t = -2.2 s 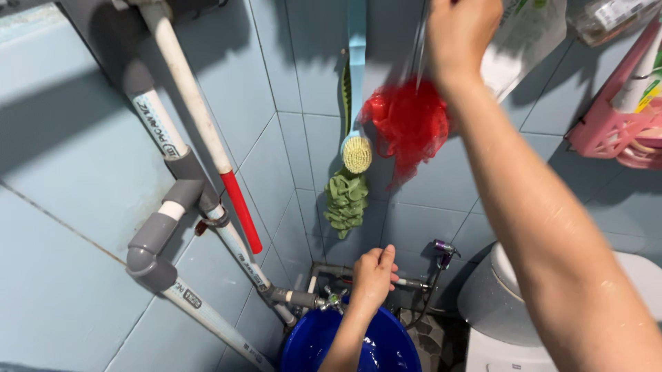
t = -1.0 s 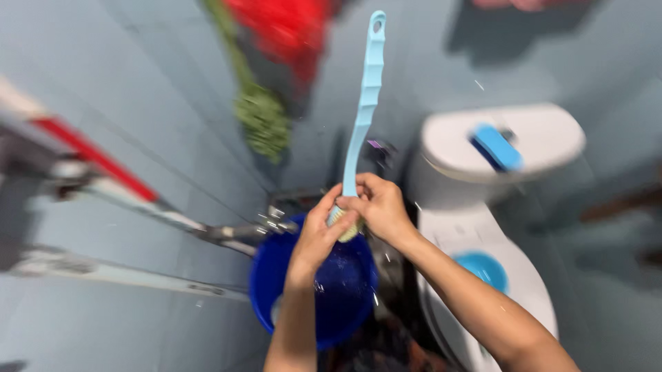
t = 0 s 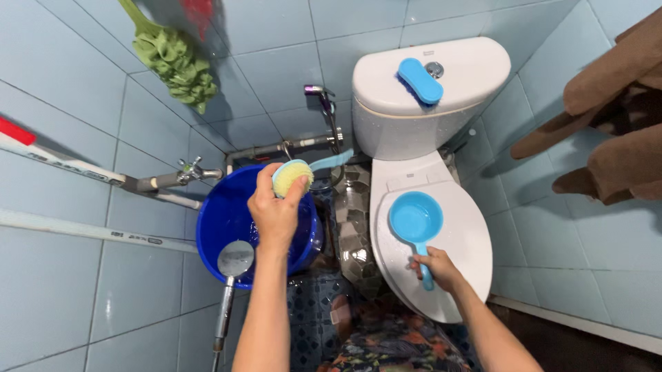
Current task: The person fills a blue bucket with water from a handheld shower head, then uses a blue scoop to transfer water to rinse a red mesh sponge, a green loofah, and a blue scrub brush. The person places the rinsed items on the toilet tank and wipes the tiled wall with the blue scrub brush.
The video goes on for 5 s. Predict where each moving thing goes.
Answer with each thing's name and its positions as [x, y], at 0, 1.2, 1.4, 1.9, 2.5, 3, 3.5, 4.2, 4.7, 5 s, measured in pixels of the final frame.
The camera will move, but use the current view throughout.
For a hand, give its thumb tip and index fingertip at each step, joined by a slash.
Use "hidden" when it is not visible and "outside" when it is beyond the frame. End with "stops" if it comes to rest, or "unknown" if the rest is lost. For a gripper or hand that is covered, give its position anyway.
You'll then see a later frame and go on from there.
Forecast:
light blue long-handled bath brush: [310, 169] [337, 178] [339, 177] [349, 179] hidden hidden [348, 268] [335, 196] [339, 188] [327, 177]
light blue water scoop: [416, 220] [382, 162] [377, 160] [381, 148] [287, 181] [299, 222] [253, 202] [360, 181] [393, 173] [421, 214]
left hand: [302, 176]/[283, 166] [346, 174]/[341, 162] [349, 176]/[344, 158] [354, 175]/[351, 162] [337, 204]/[339, 195] [354, 272]/[354, 263] [349, 273]/[343, 260] [342, 191]/[338, 181] [343, 174]/[336, 166] [334, 163]/[324, 154]
right hand: [417, 254]/[415, 255] [383, 217]/[392, 210] [381, 220]/[391, 214] [391, 222]/[393, 211] [328, 232]/[331, 214] [288, 237]/[288, 235] [280, 213]/[280, 216] [391, 233]/[391, 221] [419, 216]/[416, 207] [434, 246]/[433, 245]

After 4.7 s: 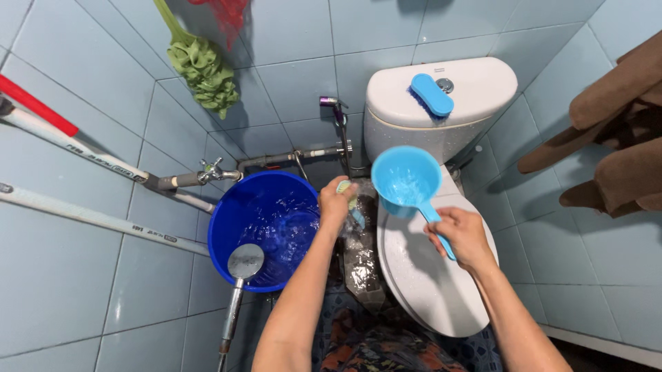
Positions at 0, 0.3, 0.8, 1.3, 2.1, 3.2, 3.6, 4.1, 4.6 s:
light blue long-handled bath brush: [351, 200] [340, 189] [333, 167] [354, 169] [242, 46] outside outside outside outside
green loofah with handle: [203, 70] [203, 70] [203, 70] [203, 70] [203, 70] [161, 23] [183, 61] [185, 73] [183, 74]
light blue water scoop: [407, 182] [432, 226] [441, 237] [424, 220] stops
left hand: [355, 186]/[348, 179] [347, 175]/[336, 167] [341, 156]/[331, 146] [396, 208]/[394, 186] [185, 57]/[178, 46] outside outside outside outside
right hand: [431, 226]/[428, 217] [445, 259]/[444, 258] [448, 272]/[450, 273] [379, 164]/[369, 175] [257, 70]/[252, 65] [182, 8]/[178, 3] outside outside outside

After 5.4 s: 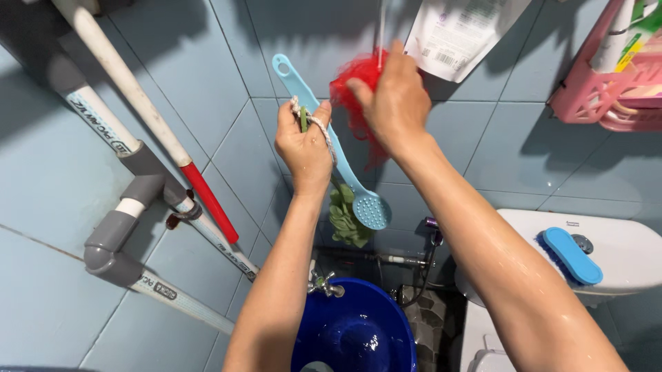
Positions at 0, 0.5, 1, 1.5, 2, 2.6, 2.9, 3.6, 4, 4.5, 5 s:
light blue long-handled bath brush: [337, 153] [339, 160] [373, 165] [461, 209] [505, 238] [585, 269] [527, 216] [539, 222] stops
red mesh sponge: [362, 91] [441, 142] [504, 183] [554, 215] [542, 238] stops
green loofah with handle: [348, 217] [357, 224] [401, 231] [475, 282] [480, 299] [492, 318] [489, 315] [487, 313] [489, 343] outside outside
left hand: [324, 103]/[314, 107] [330, 114]/[319, 117] [366, 131]/[353, 133] [456, 169]/[444, 169] [509, 219]/[491, 209] [518, 248]/[500, 230] [489, 247]/[477, 236] [450, 201]/[458, 206] [477, 237]/[483, 247] [482, 278]/[487, 281] [456, 311]/[459, 303]

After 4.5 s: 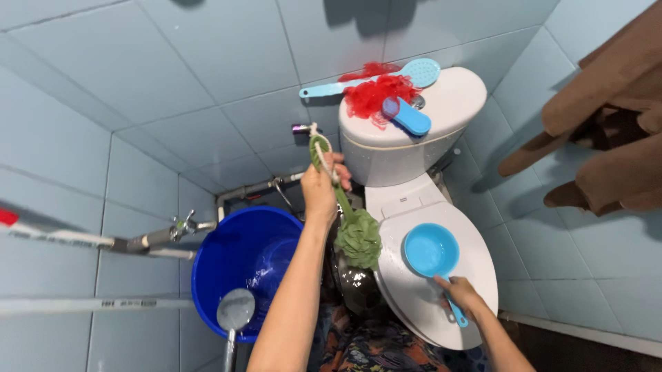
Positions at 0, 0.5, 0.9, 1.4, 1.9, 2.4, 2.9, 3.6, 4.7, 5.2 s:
green loofah with handle: [357, 234] [343, 256] [353, 253] [335, 237] [331, 237] [338, 243] [334, 241] [342, 222] [361, 203] [375, 164]
light blue water scoop: [431, 253] [409, 230] [393, 202] [409, 230] [396, 232] [390, 227] [385, 226] [440, 238] [431, 247] [429, 248]
left hand: [324, 152]/[336, 153] [341, 191]/[341, 183] [351, 197]/[355, 188] [329, 190]/[325, 186] [320, 192]/[317, 196] [307, 193]/[297, 193] [303, 198]/[294, 195] [327, 198]/[315, 187] [303, 183]/[307, 181] [262, 162]/[264, 154]
right hand: [436, 273]/[441, 286] [433, 274]/[428, 271] [402, 252]/[404, 247] [413, 267]/[416, 273] [397, 261]/[399, 267] [382, 269]/[389, 265] [385, 275]/[390, 260] [428, 278]/[436, 272] [440, 272]/[458, 259] [411, 149]/[428, 122]

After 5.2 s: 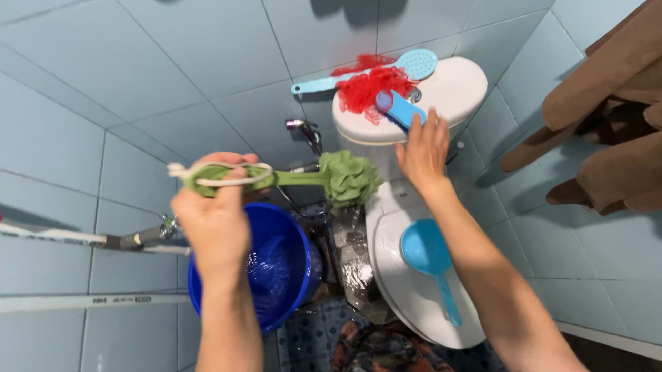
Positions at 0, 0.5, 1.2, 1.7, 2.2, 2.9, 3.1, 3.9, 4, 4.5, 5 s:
green loofah with handle: [336, 179] [369, 80] [418, 85] [424, 89] [411, 94] stops
light blue water scoop: [426, 250] [426, 250] [426, 250] [426, 250] [417, 239] [274, 249] [271, 269] [274, 254] [269, 252] [144, 182] outside
blue scrub brush: [401, 111] [445, 148] [456, 245] [453, 243] [448, 247] [413, 254] [408, 274] [373, 260] [357, 249] [316, 186] [297, 221]
left hand: [237, 169]/[239, 161] [220, 103]/[223, 94] [295, 111]/[303, 109] [317, 129]/[324, 126] [427, 266]/[428, 280] [290, 290]/[295, 294] [298, 274]/[300, 274] [283, 277]/[285, 282] [282, 277]/[284, 282] [120, 159]/[137, 163] outside
right hand: [404, 148]/[420, 119] [443, 165]/[457, 147] [445, 258]/[462, 253] [445, 260]/[467, 252] [435, 254]/[439, 261] [414, 257]/[419, 251] [417, 269]/[417, 261] [386, 255]/[389, 245] [373, 242]/[374, 230] [332, 186]/[332, 169] [309, 215]/[308, 205]

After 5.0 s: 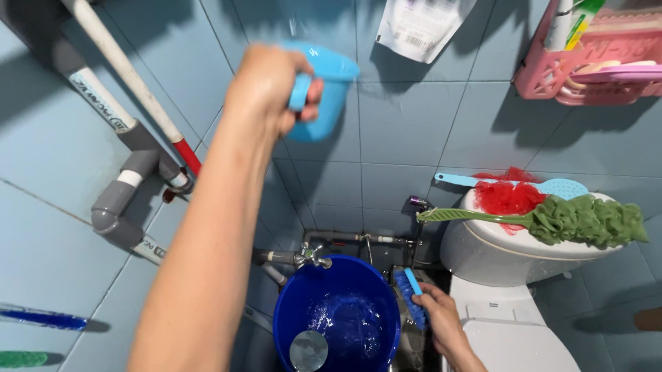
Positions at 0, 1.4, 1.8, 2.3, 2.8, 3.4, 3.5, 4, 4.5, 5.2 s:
light blue water scoop: [317, 91] [318, 190] [311, 187] [305, 174] [294, 184] [287, 199] [285, 197] [272, 111] [276, 142] [345, 182]
blue scrub brush: [411, 295] [303, 65] outside [294, 32] outside [298, 12] [295, 100] [373, 244] [384, 259] [394, 282]
left hand: [307, 64]/[308, 70] [310, 207]/[311, 215] [304, 203]/[306, 211] [299, 189]/[303, 194] [287, 200]/[294, 206] [284, 211]/[289, 217] [284, 212]/[288, 216] [243, 74]/[246, 77] [270, 130]/[270, 134] [349, 168]/[351, 170]
right hand: [415, 294]/[412, 283] [319, 65]/[303, 45] [348, 40]/[351, 12] [319, 31]/outside [261, 35]/[238, 8] [317, 62]/[301, 40] [323, 116]/[305, 101] [376, 262]/[371, 242] [384, 276]/[384, 260] [394, 296]/[395, 282]

